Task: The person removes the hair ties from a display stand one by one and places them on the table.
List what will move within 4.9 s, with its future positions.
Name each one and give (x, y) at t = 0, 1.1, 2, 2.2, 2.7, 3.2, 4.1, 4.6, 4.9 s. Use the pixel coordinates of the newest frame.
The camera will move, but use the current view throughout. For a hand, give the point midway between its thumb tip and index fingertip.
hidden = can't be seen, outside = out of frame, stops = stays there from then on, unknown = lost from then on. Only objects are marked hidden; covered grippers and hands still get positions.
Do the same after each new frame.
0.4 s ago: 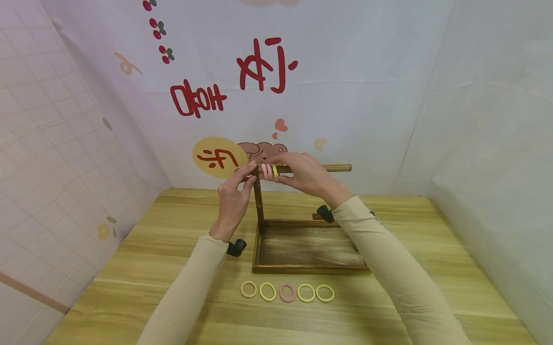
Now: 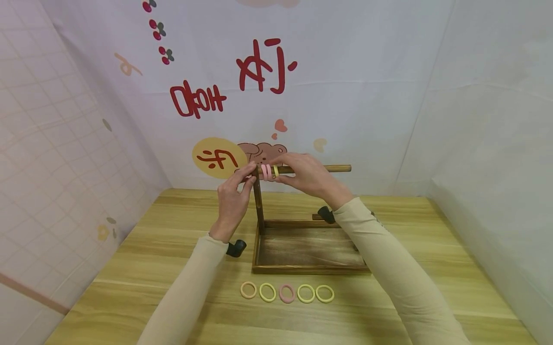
yellow hair tie: (276, 172) (285, 171) (294, 171) (296, 171) (300, 170) (303, 169) (310, 169) (316, 168) (318, 168)
right hand: (273, 173) (282, 172) (291, 172) (293, 171) (298, 171) (301, 170) (309, 170) (315, 169) (317, 169)

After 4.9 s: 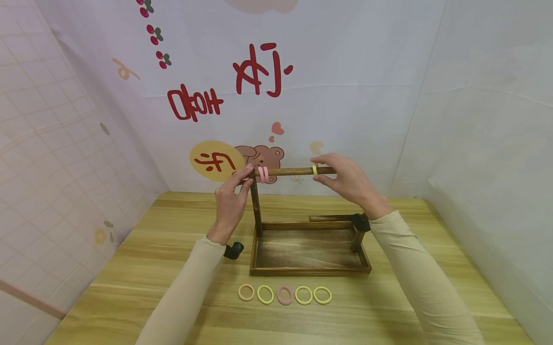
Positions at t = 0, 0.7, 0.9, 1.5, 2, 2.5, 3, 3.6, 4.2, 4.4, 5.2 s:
yellow hair tie: (314, 170) (321, 169) (323, 169) (328, 169) (333, 169) (338, 169) (348, 168) (356, 183) (354, 217) (352, 227) (344, 264)
right hand: (314, 171) (321, 171) (322, 172) (328, 171) (333, 171) (338, 170) (349, 169) (356, 186) (352, 221) (349, 230) (342, 267)

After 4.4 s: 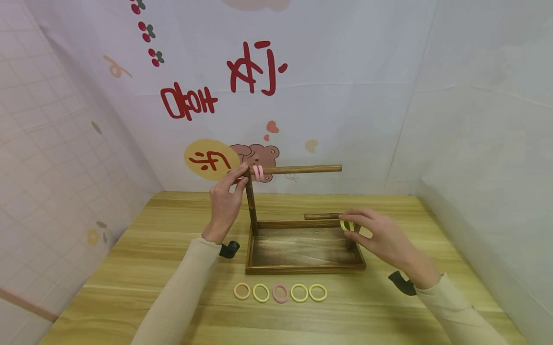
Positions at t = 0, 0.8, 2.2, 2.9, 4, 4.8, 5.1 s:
yellow hair tie: (347, 225) (339, 262) (337, 289) stops
right hand: (343, 228) (337, 265) (333, 295) (327, 269) (286, 201) (262, 174) (256, 174)

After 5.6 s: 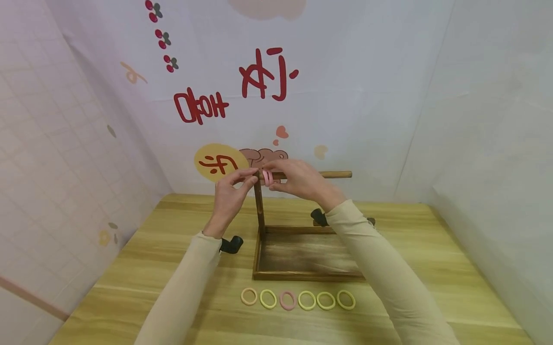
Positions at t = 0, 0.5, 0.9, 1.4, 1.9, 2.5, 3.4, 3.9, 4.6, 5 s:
light pink hair tie: (270, 177) (271, 177) (272, 177) (276, 176) (280, 177) (285, 177) (294, 175) (298, 175) (306, 175) (310, 175)
right hand: (266, 179) (269, 178) (270, 177) (274, 178) (279, 178) (284, 177) (294, 176) (299, 178) (306, 177) (311, 177)

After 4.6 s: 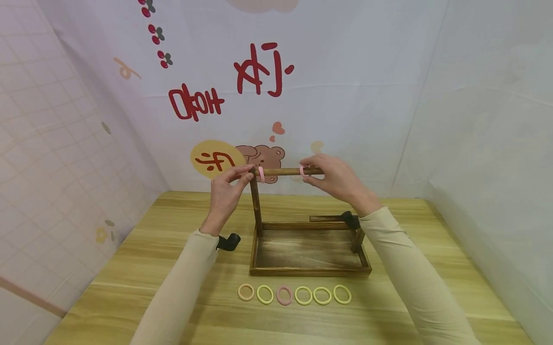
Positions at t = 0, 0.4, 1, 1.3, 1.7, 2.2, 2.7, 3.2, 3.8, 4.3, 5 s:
light pink hair tie: (302, 172) (306, 171) (312, 170) (315, 170) (319, 170) (323, 169) (326, 169) (329, 169) (335, 169) (339, 168) (351, 168)
right hand: (302, 174) (307, 173) (313, 173) (316, 172) (320, 172) (323, 172) (327, 172) (331, 171) (336, 170) (341, 168) (352, 168)

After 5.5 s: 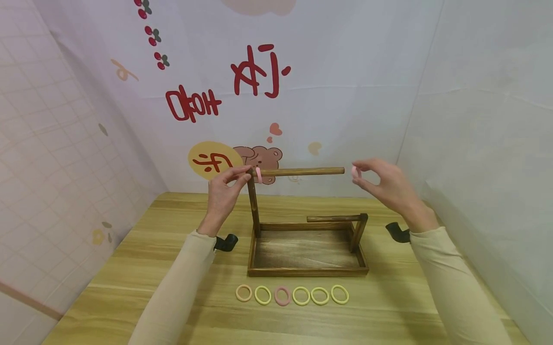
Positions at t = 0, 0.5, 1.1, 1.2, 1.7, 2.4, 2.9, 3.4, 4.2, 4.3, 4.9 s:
light pink hair tie: (355, 172) (359, 182) (362, 198) (363, 201) (363, 214) (360, 229) (361, 241) (359, 253) (358, 270) (358, 273) (356, 286)
right hand: (356, 174) (361, 183) (364, 200) (364, 203) (364, 216) (362, 234) (358, 243) (356, 255) (357, 275) (356, 278) (356, 291)

